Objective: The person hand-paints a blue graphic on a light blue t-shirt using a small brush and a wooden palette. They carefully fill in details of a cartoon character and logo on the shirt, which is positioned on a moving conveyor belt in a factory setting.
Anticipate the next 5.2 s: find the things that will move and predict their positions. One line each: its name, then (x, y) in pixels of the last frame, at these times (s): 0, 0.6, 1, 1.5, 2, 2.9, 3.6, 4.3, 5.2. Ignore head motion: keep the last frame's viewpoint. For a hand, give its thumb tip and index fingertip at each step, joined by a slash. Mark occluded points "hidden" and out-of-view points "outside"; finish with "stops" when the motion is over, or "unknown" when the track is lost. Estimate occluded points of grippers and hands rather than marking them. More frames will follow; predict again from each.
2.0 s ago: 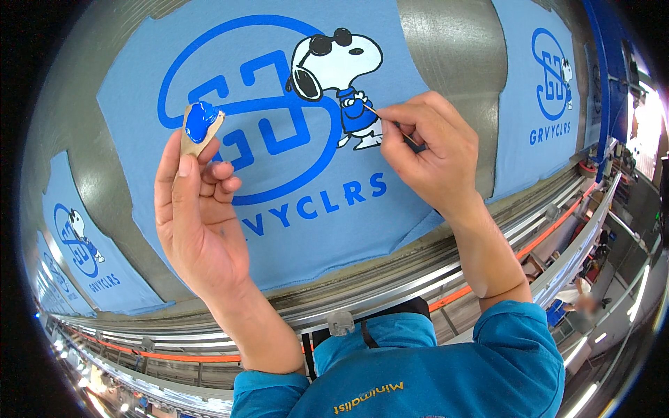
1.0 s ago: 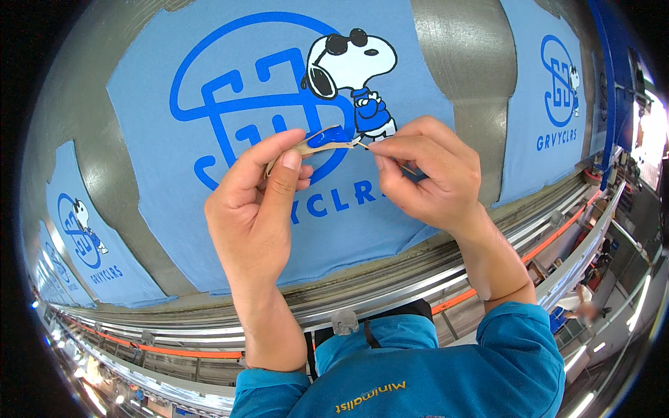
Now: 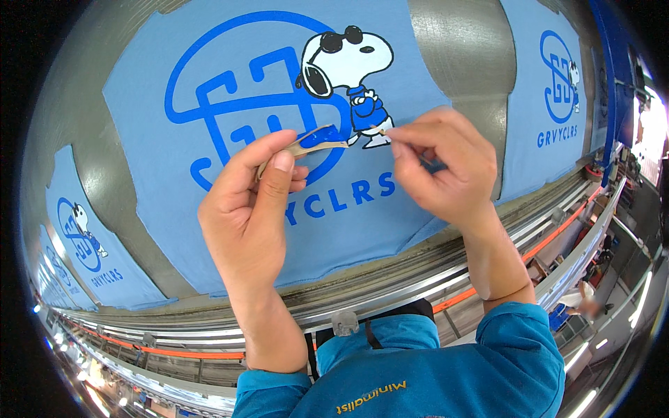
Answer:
small tan palette with blue paint: (311, 142) (284, 136) (285, 138) (287, 138) (290, 139) (290, 139) (293, 137) (231, 139) (257, 149)
thin wooden paint stick: (384, 133) (390, 110) (390, 111) (391, 111) (391, 109) (424, 110) (329, 278) (383, 135) (332, 256)
left hand: (284, 153)/(285, 132) (249, 154)/(249, 127) (248, 157)/(248, 129) (251, 157)/(251, 129) (257, 155)/(257, 129) (254, 157)/(253, 129) (257, 165)/(258, 124) (209, 168)/(216, 123) (231, 177)/(233, 130)
right hand: (401, 143)/(395, 133) (411, 120)/(403, 113) (411, 122)/(406, 114) (410, 122)/(407, 115) (409, 121)/(406, 113) (419, 116)/(428, 110) (339, 261)/(341, 252) (395, 128)/(395, 119) (349, 242)/(344, 237)

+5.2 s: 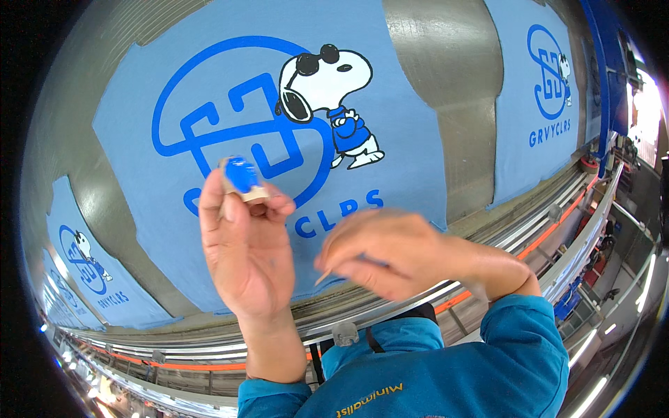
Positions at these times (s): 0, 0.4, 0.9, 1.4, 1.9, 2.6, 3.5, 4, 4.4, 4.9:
small tan palette with blue paint: (243, 180) (204, 180) (206, 180) (206, 179) (205, 178) (209, 177) (208, 169) (171, 169) (171, 162) (173, 163)
thin wooden paint stick: (324, 276) (383, 135) (378, 136) (380, 134) (380, 136) (379, 137) (413, 111) (365, 134) (320, 115) (314, 116)
left hand: (220, 209)/(218, 163) (198, 214)/(193, 164) (199, 215)/(196, 162) (200, 213)/(198, 162) (199, 213)/(198, 161) (201, 212)/(200, 158) (188, 206)/(182, 164) (159, 208)/(158, 172) (156, 201)/(154, 169) (157, 206)/(159, 170)
right hand: (339, 261)/(333, 258) (399, 149)/(399, 143) (396, 146)/(396, 141) (398, 146)/(397, 140) (399, 145)/(399, 141) (396, 144)/(398, 139) (418, 121)/(415, 114) (386, 141)/(377, 134) (342, 121)/(331, 115) (339, 126)/(330, 119)

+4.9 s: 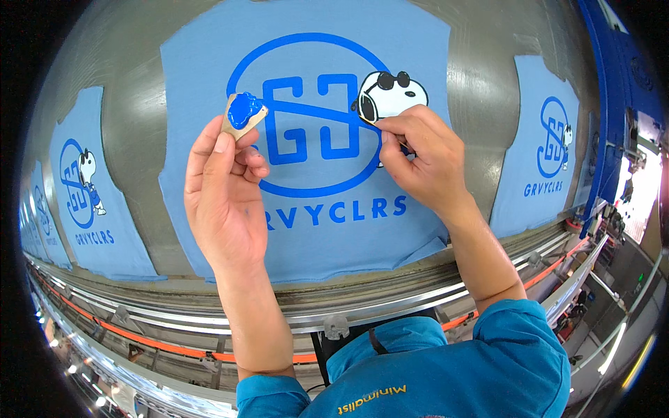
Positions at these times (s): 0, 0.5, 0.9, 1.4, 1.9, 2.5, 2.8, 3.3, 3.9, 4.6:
small tan palette with blue paint: (244, 114) (230, 114) (180, 121) (181, 118) (178, 123) (179, 121) (180, 120) (192, 118) (103, 242) (56, 209)
thin wooden paint stick: (370, 122) (370, 122) (374, 121) (377, 119) (373, 123) (369, 122) (371, 118) (378, 122) (295, 194) (184, 136)
left hand: (212, 146)/(223, 115) (203, 144)/(213, 114) (168, 158)/(173, 127) (167, 156)/(172, 125) (166, 158)/(172, 128) (166, 156)/(173, 124) (168, 155)/(175, 124) (174, 149)/(179, 125) (97, 257)/(94, 238) (56, 221)/(57, 210)
right hand: (387, 137)/(384, 129) (387, 136)/(384, 128) (391, 133)/(387, 124) (394, 130)/(388, 121) (390, 135)/(386, 125) (387, 135)/(384, 125) (387, 133)/(385, 124) (394, 132)/(389, 124) (297, 200)/(300, 188) (179, 156)/(192, 147)

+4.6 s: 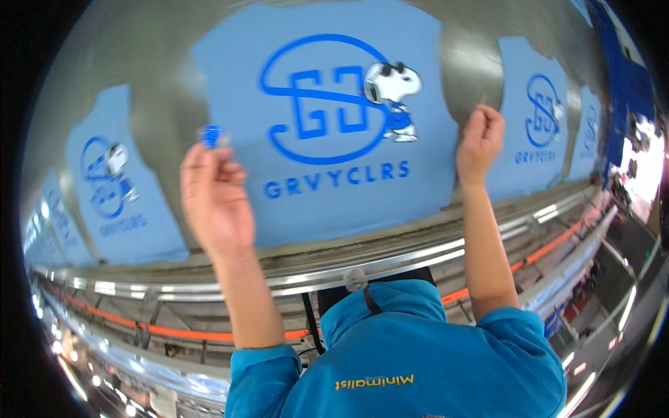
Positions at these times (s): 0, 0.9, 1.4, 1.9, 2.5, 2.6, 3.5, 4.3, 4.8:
small tan palette with blue paint: (213, 138) (162, 310) (113, 276) (87, 156) (88, 171) (94, 173) (104, 181) stops
thin wooden paint stick: (482, 101) (210, 142) hidden hidden (127, 162) (117, 177) (114, 186) (118, 178) (143, 171)
left hand: (211, 159)/(209, 141) (160, 323)/(157, 311) (109, 285)/(111, 273) (83, 164)/(90, 152) (84, 176)/(89, 163) (87, 177)/(94, 166) (97, 183)/(102, 173) stops
right hand: (481, 113)/(480, 110) (214, 151)/(217, 149) (213, 156)/(222, 147) (289, 156)/(290, 152) (130, 170)/(127, 163) (121, 182)/(114, 179) (120, 194)/(113, 189) (124, 186)/(117, 179) (148, 183)/(141, 176)

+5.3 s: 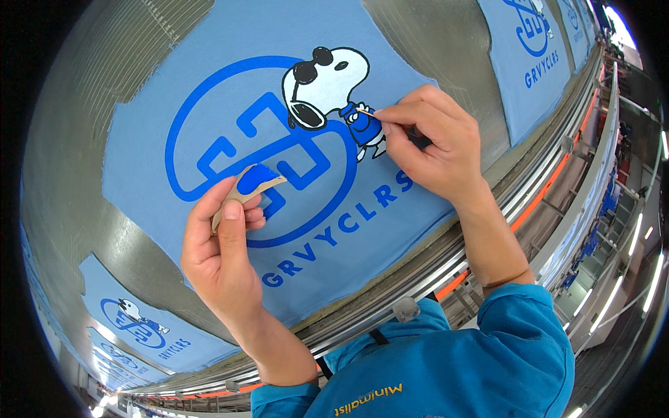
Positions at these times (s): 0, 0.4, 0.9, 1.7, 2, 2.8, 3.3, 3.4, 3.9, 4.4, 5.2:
small tan palette with blue paint: (251, 185) (251, 185) (252, 185) (253, 186) (253, 186) (254, 186) (188, 199) (176, 204) (188, 196) stops
thin wooden paint stick: (368, 114) (368, 113) (368, 113) (368, 113) (368, 118) (364, 148) (329, 272) (372, 185) (376, 141) (392, 137) (376, 116)

